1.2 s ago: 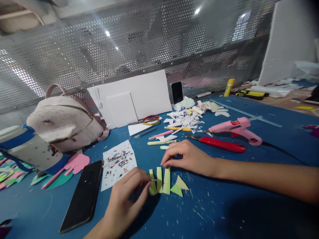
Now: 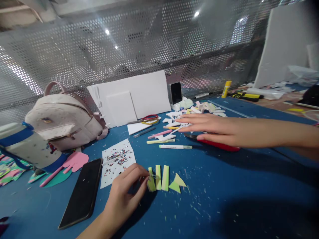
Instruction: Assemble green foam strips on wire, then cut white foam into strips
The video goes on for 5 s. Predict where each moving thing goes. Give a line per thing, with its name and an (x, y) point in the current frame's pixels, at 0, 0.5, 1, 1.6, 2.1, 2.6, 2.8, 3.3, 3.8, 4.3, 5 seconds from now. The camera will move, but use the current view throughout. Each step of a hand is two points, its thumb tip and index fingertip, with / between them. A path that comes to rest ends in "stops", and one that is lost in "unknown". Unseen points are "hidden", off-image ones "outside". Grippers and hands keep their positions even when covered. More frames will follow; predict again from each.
right hand: (199, 138)/(179, 132) (201, 139)/(203, 142) (198, 135)/(178, 126) (191, 152)/(176, 147) (154, 184)/(153, 171) (154, 177)/(155, 174) (154, 175)/(155, 173) (154, 176)/(156, 175) (154, 176)/(152, 167) (161, 155)/(148, 158) (162, 154)/(149, 145)

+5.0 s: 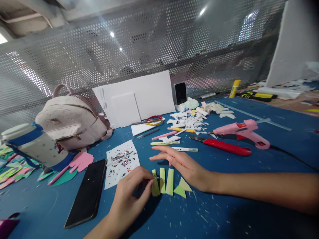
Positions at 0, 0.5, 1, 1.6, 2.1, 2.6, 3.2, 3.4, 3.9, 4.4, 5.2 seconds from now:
right hand: (167, 157)/(153, 147) (162, 161)/(149, 158) (164, 158)/(160, 177) (162, 155)/(162, 172) (166, 147)/(160, 162) (174, 158)/(159, 138) (184, 166)/(159, 139) (177, 158)/(157, 145) (177, 146)/(172, 149) (171, 155)/(172, 159) (158, 184)/(157, 178)

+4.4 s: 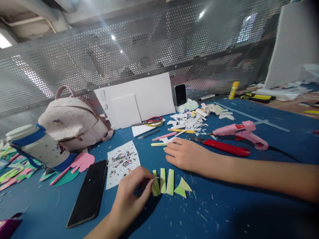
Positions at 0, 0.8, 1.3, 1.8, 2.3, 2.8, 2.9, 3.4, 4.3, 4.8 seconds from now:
right hand: (171, 156)/(173, 160) (159, 184)/(158, 178) (158, 183)/(160, 180) (159, 183)/(160, 180) (159, 183)/(161, 181) (159, 182)/(161, 181) (159, 182)/(161, 181) (159, 182)/(161, 182) (159, 179)/(161, 180) (159, 179)/(160, 180)

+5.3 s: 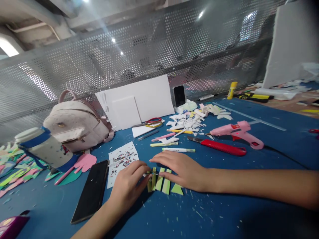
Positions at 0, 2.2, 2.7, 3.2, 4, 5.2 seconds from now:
green foam strips on wire: (159, 181) (157, 189) (157, 189) (157, 189) (157, 189) (158, 186)
left hand: (149, 174)/(151, 173) (251, 219)/(262, 191) (280, 190)/(240, 167) (196, 170)/(189, 186) (160, 162)/(165, 172) (139, 175)/(141, 177)
right hand: (158, 176)/(150, 163) (165, 170)/(176, 176) (136, 177)/(147, 182) (155, 205)/(159, 212) (178, 143)/(166, 143) (170, 171)/(162, 174)

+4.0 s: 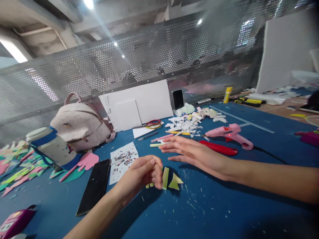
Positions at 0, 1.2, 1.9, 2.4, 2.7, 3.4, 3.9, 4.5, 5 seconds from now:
green foam strips on wire: (160, 179) (157, 182) (164, 180) (164, 181) (164, 182) (164, 182) (164, 184) (160, 187) (160, 188)
left hand: (159, 158)/(162, 167) (139, 172)/(141, 174) (155, 159)/(152, 161) (154, 163)/(152, 163) (153, 163)/(152, 162) (154, 169)/(155, 170) (146, 161)/(146, 166) (153, 168)/(154, 171) (156, 172)/(158, 175)
right hand: (174, 141)/(164, 142) (167, 168)/(160, 170) (161, 165)/(158, 161) (161, 183)/(157, 175) (160, 179)/(158, 175) (159, 174)/(158, 169) (160, 177)/(157, 178) (161, 172)/(156, 166) (160, 172)/(161, 172)

